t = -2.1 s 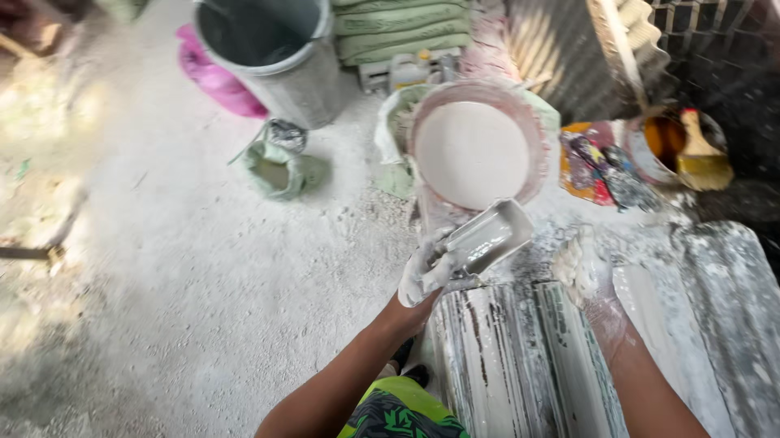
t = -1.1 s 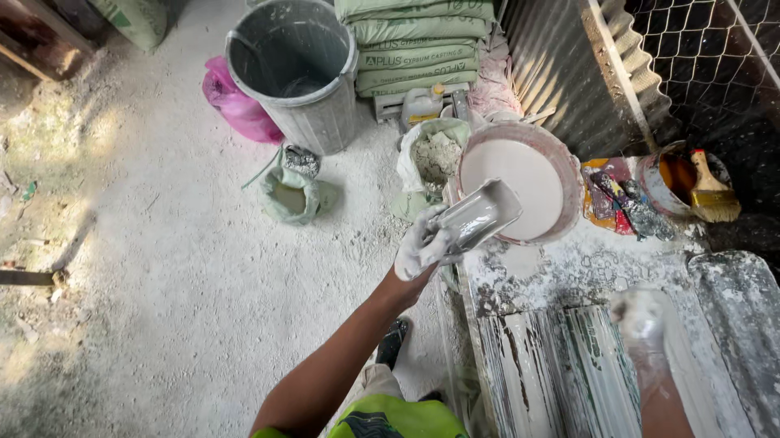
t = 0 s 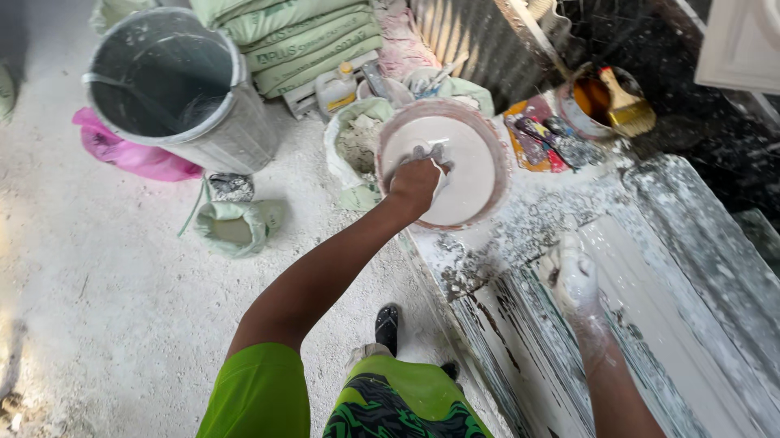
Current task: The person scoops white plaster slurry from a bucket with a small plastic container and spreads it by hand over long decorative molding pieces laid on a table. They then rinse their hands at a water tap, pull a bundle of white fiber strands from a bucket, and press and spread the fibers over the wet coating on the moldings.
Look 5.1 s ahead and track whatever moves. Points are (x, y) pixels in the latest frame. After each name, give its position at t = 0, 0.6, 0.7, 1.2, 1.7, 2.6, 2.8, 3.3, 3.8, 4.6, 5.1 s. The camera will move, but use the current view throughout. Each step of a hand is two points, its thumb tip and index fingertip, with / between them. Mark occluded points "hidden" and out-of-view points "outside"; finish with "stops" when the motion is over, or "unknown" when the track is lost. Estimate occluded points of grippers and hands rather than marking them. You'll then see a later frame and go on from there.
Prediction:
small rectangular plastic scoop container: (436, 174) (449, 163) (445, 160) (433, 159) (430, 161) (426, 161) (427, 157) (479, 164) (573, 253) (548, 260) (577, 310)
left hand: (430, 180)/(438, 175) (451, 157)/(425, 125) (442, 150)/(431, 130) (432, 136)/(419, 130) (425, 177)/(425, 164) (416, 150)/(415, 130) (412, 144)/(411, 132) (454, 149)/(458, 143) (553, 236)/(550, 229) (545, 249)/(548, 235) (570, 297)/(580, 283)
right hand: (569, 238)/(563, 260) (564, 228)/(562, 255) (551, 223)/(556, 240) (540, 210)/(544, 231) (550, 230)/(540, 239) (575, 246)/(571, 265) (580, 256)/(578, 269) (629, 300)/(611, 322) (677, 428)/outside outside outside

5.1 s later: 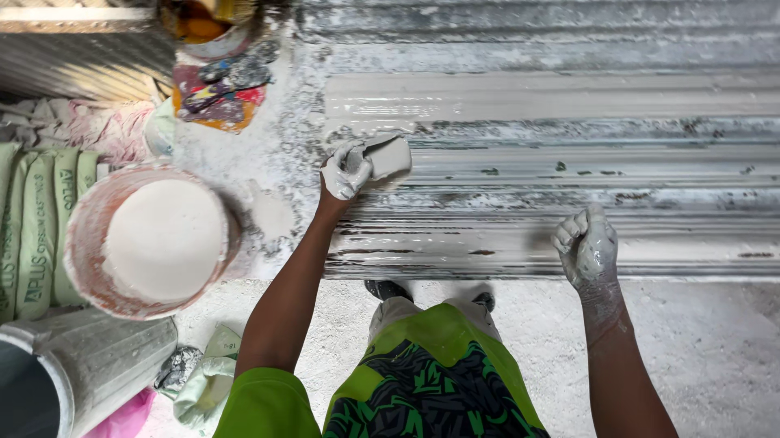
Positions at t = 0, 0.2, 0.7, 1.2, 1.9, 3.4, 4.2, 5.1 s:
small rectangular plastic scoop container: (384, 158) (438, 153) (640, 145) outside outside outside outside outside
left hand: (368, 158)/(361, 140) (421, 156)/(416, 137) (621, 146)/(623, 133) outside outside outside outside outside
right hand: (599, 202)/(589, 230) (653, 227)/(643, 254) outside outside outside outside outside (678, 265)/(658, 276)

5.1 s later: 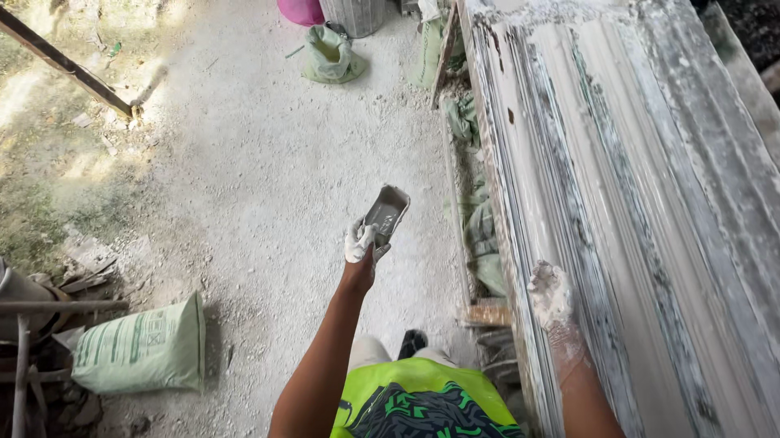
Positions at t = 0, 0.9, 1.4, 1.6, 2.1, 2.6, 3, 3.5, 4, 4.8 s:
small rectangular plastic scoop container: (385, 214) (436, 37) outside outside outside outside outside outside (536, 18) (507, 57)
left hand: (374, 219)/(367, 209) (416, 40)/(418, 39) outside outside outside outside outside outside outside/(534, 11) (505, 42)/(515, 42)
right hand: (556, 250)/(537, 247) (556, 109)/(544, 112) (555, 31)/(536, 35) (549, 32)/(535, 39) (549, 100)/(537, 99) (531, 113)/(521, 110) (531, 118)/(522, 114) (524, 131)/(516, 126) (511, 159)/(505, 154) (494, 191)/(490, 184)

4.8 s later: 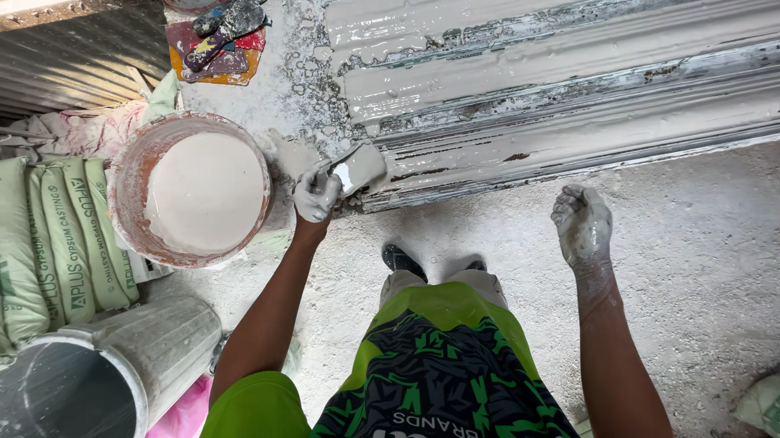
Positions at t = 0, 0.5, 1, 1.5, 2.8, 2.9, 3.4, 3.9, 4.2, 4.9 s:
small rectangular plastic scoop container: (358, 169) (433, 155) (638, 104) outside outside outside outside outside outside outside
left hand: (337, 175)/(330, 159) (406, 159)/(398, 143) (604, 113)/(600, 95) outside outside outside outside outside outside outside
right hand: (590, 185)/(575, 188) (666, 196)/(649, 199) outside outside outside outside outside outside outside outside

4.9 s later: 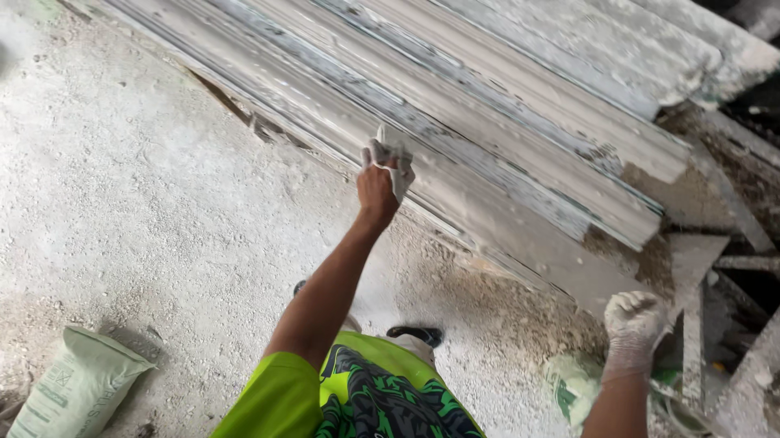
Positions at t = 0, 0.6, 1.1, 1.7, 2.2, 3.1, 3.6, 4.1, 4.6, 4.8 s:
small rectangular plastic scoop container: (390, 151) (178, 11) outside outside outside outside stops
left hand: (413, 168)/(407, 144) (208, 26)/outside outside outside outside outside outside outside outside (470, 33)/(449, 34)
right hand: (657, 277)/(658, 288) (314, 47)/(307, 81) outside outside outside outside outside outside outside (440, 30)/(445, 42)

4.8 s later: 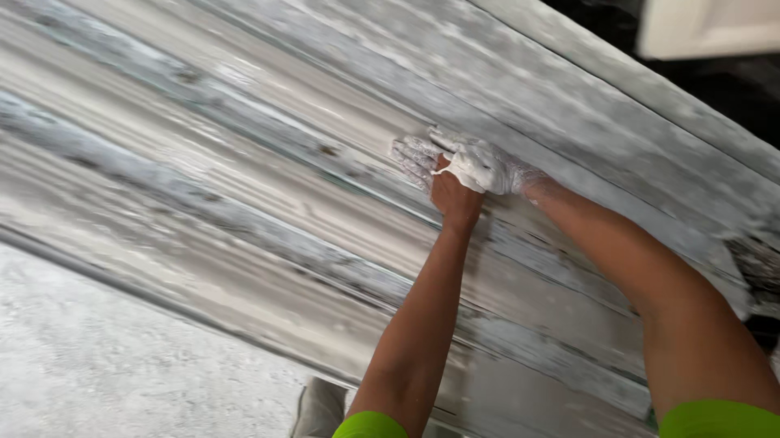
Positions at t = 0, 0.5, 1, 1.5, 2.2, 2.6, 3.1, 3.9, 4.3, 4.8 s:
left hand: (483, 153)/(449, 147) (664, 258)/(637, 248) (706, 322)/(686, 300) (730, 372)/(723, 342) outside/(38, 317) outside outside outside outside outside
right hand: (444, 153)/(444, 155) (648, 257)/(618, 231) (729, 325)/(706, 313) outside (296, 251)/(320, 259) (17, 106)/(49, 125) outside outside outside outside

